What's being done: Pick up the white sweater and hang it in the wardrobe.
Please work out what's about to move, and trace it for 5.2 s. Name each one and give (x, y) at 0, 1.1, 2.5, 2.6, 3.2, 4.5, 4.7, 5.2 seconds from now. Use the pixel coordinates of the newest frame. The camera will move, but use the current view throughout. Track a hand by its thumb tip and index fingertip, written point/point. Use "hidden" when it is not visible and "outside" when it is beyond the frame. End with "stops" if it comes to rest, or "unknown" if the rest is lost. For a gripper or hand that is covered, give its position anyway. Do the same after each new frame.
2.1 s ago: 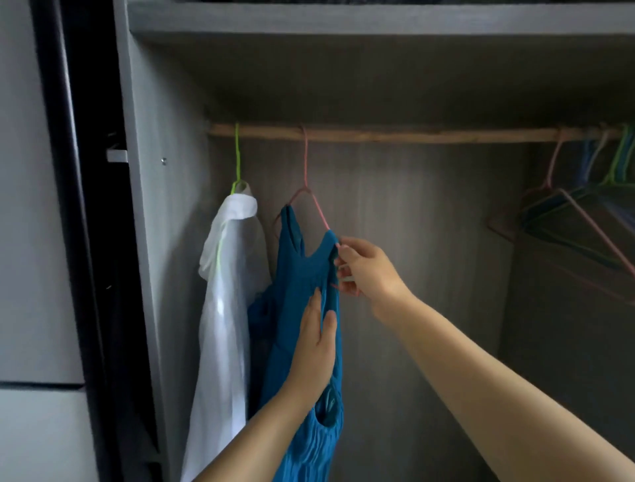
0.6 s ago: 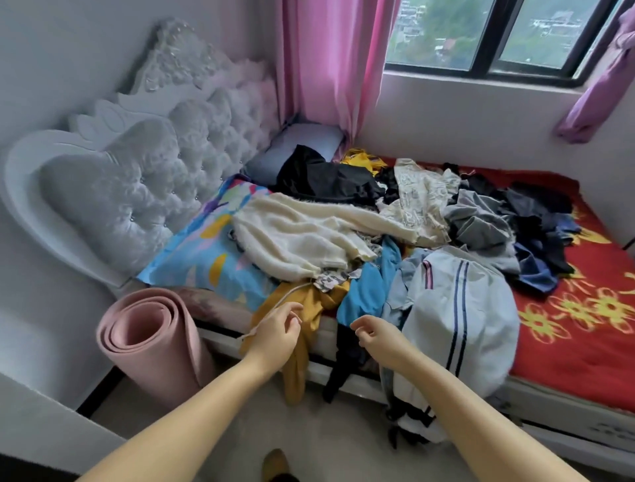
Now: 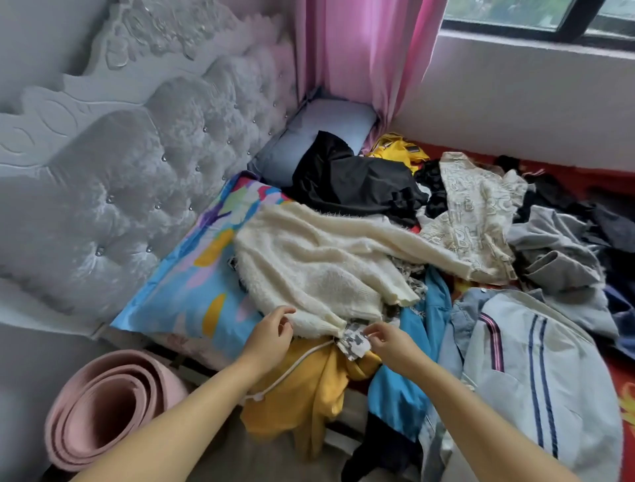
fluffy white sweater: (317, 266) (307, 263) (307, 470) outside outside hidden hidden hidden
left hand: (288, 319)/(297, 310) (261, 266)/(243, 268) (221, 421)/(235, 388) (227, 448)/(245, 433) outside unknown
right hand: (371, 334)/(362, 332) (341, 265)/(344, 265) (400, 371)/(411, 387) (390, 399)/(372, 418) outside unknown

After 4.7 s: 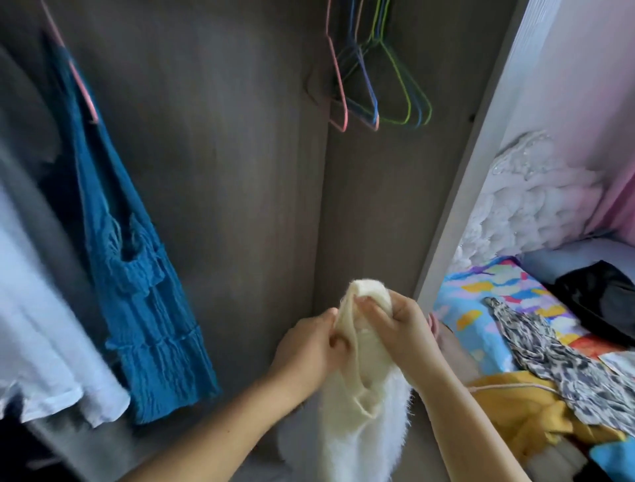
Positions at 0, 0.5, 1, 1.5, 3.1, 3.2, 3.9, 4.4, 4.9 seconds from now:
fluffy white sweater: (363, 398) (378, 364) (331, 311) (267, 288) (261, 344) (264, 344) (293, 354) (292, 371) (296, 387)
coral pink hanger: (334, 79) (334, 79) (334, 79) (326, 60) (266, 262) (268, 265) (303, 282) (306, 301) (304, 331)
left hand: (343, 335)/(338, 337) (317, 306)/(329, 302) (304, 232)/(322, 233) (251, 208)/(260, 203) (214, 244)/(216, 243) (213, 241)/(215, 241) (235, 238)/(231, 239) (240, 262)/(236, 260) (232, 268)/(240, 262)
right hand: (358, 296)/(355, 312) (399, 282)/(396, 288) (393, 186)/(380, 202) (332, 82)/(335, 85) (281, 274)/(273, 308) (281, 276)/(290, 315) (314, 292)/(332, 337) (313, 305)/(309, 342) (271, 449)/(265, 465)

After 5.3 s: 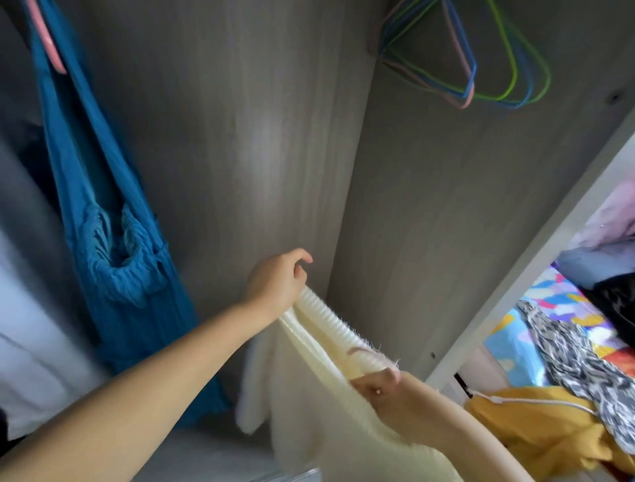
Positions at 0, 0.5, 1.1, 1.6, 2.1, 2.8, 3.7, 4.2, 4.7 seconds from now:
fluffy white sweater: (332, 417) (369, 390) (329, 342) (288, 272) outside (210, 160) hidden hidden hidden
coral pink hanger: (372, 376) (381, 295) (358, 219) (264, 123) outside outside hidden hidden hidden
left hand: (293, 266)/(308, 261) (321, 290)/(319, 286) (303, 208)/(287, 221) (229, 143)/(225, 129) (159, 30)/outside (192, 103)/(181, 76) outside outside outside
right hand: (360, 378)/(349, 398) (367, 300)/(355, 310) (391, 266)/(416, 298) (321, 174)/(339, 211) outside outside/(193, 27) outside outside outside

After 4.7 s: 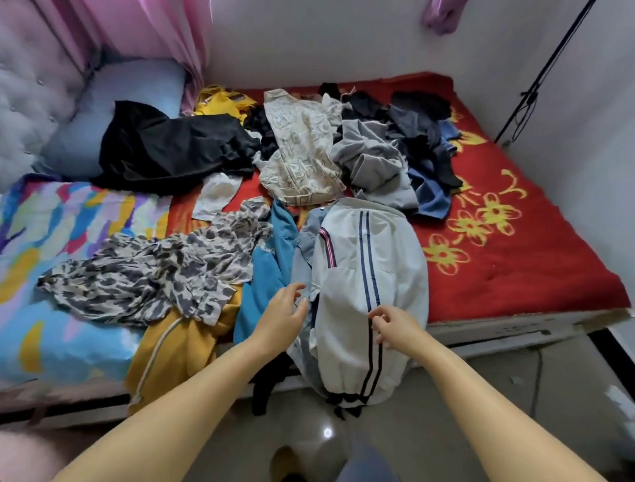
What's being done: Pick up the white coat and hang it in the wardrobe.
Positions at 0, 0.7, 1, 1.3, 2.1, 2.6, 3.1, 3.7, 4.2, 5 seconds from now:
white coat with navy stripes and collar: (369, 293) (369, 293) (367, 278) (368, 277) (326, 325) outside outside outside hidden hidden
left hand: (306, 295)/(305, 282) (337, 238)/(325, 232) (334, 249)/(326, 250) (338, 254)/(346, 251) (249, 299)/(262, 297) outside outside unknown
right hand: (375, 314)/(367, 315) (401, 234)/(396, 239) (383, 238)/(391, 233) (379, 240)/(376, 242) (310, 247)/(304, 255) outside unknown

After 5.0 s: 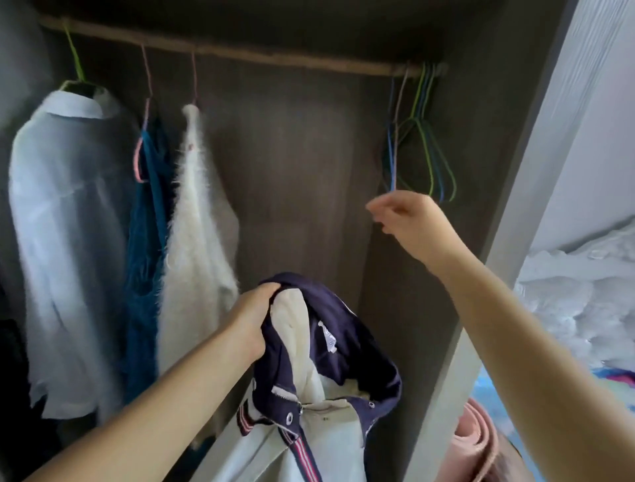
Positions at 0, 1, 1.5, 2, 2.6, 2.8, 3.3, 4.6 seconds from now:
white coat with navy stripes and collar: (313, 403) (271, 368) (270, 386) (266, 402) (256, 393) (246, 392) (263, 357) (230, 367)
pale pink hanger: (397, 144) (376, 155) (315, 216) (294, 248) (285, 295) (257, 282) (258, 251) (273, 282)
blue wire hanger: (391, 149) (380, 135) (341, 192) (325, 257) (305, 295) (328, 306) (376, 173) (367, 160)
left hand: (284, 288)/(289, 296) (265, 268)/(267, 276) (263, 288)/(266, 294) (263, 305)/(266, 301) (259, 276)/(265, 280) (230, 277)/(232, 280) (257, 272)/(260, 273) (229, 255)/(236, 259)
right hand: (381, 213)/(364, 210) (391, 144)/(393, 129) (366, 237)/(369, 217) (368, 319)/(365, 293) (369, 351)/(355, 320) (402, 345)/(380, 321) (406, 177)/(403, 168) (295, 312)/(281, 316)

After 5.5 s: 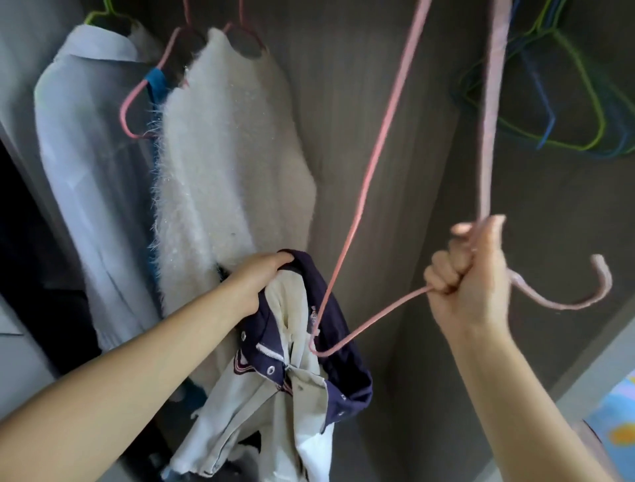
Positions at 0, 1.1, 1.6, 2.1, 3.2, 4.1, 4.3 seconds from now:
white coat with navy stripes and collar: (283, 378) (334, 416) (350, 451) (362, 426) (325, 160) (305, 180) (309, 195)
pale pink hanger: (437, 229) (374, 380) (372, 396) (382, 332) outside (311, 22) (310, 44)
left hand: (295, 257)/(297, 267) (288, 289)/(282, 291) (318, 313)/(316, 325) (331, 290)/(329, 296) (299, 60)/(306, 67) (269, 109)/(274, 118) (269, 111)/(275, 108)
right hand: (488, 212)/(448, 236) (395, 379)/(392, 421) (383, 391)/(382, 423) (367, 326)/(365, 337) outside (306, 41)/(305, 36) (314, 38)/(309, 47)

